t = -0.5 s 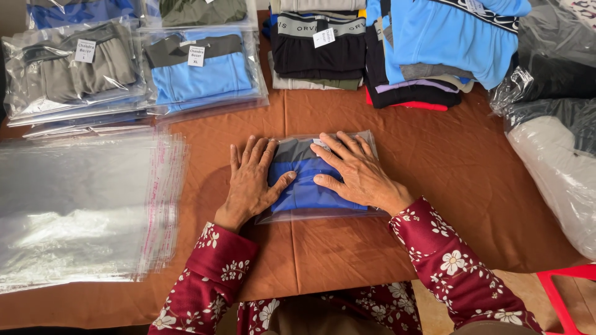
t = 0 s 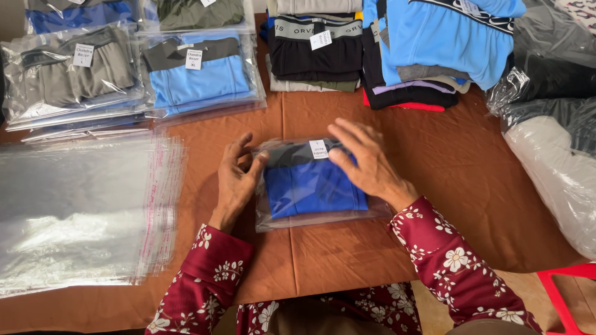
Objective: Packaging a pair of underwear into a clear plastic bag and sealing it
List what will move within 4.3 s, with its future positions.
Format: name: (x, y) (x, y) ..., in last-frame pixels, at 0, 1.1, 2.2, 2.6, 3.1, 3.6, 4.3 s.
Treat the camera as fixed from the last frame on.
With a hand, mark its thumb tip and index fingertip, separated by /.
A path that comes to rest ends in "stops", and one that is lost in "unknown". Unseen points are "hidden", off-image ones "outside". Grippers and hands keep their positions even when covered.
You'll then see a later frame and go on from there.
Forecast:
clear plastic bag with royal blue underwear: (317, 181) (318, 182) (314, 177) (315, 177) (313, 178) (309, 176) (307, 175)
left hand: (266, 154)/(249, 133) (264, 155)/(260, 155) (253, 149)/(254, 153) (252, 148)/(253, 158) (254, 150)/(255, 159) (249, 150)/(248, 158) (248, 142)/(253, 149)
right hand: (332, 155)/(328, 130) (368, 139)/(367, 137) (365, 135)/(368, 114) (366, 133)/(368, 112) (359, 138)/(366, 111) stops

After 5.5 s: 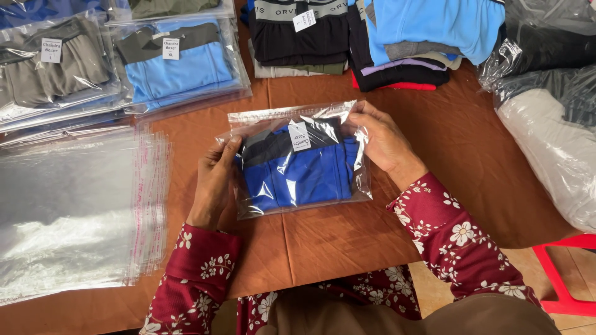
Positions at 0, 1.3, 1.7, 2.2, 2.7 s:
left hand: (238, 137)/(241, 135) (232, 136)/(234, 134) (232, 133)/(232, 134) (252, 139)/(246, 128) (254, 146)/(242, 125)

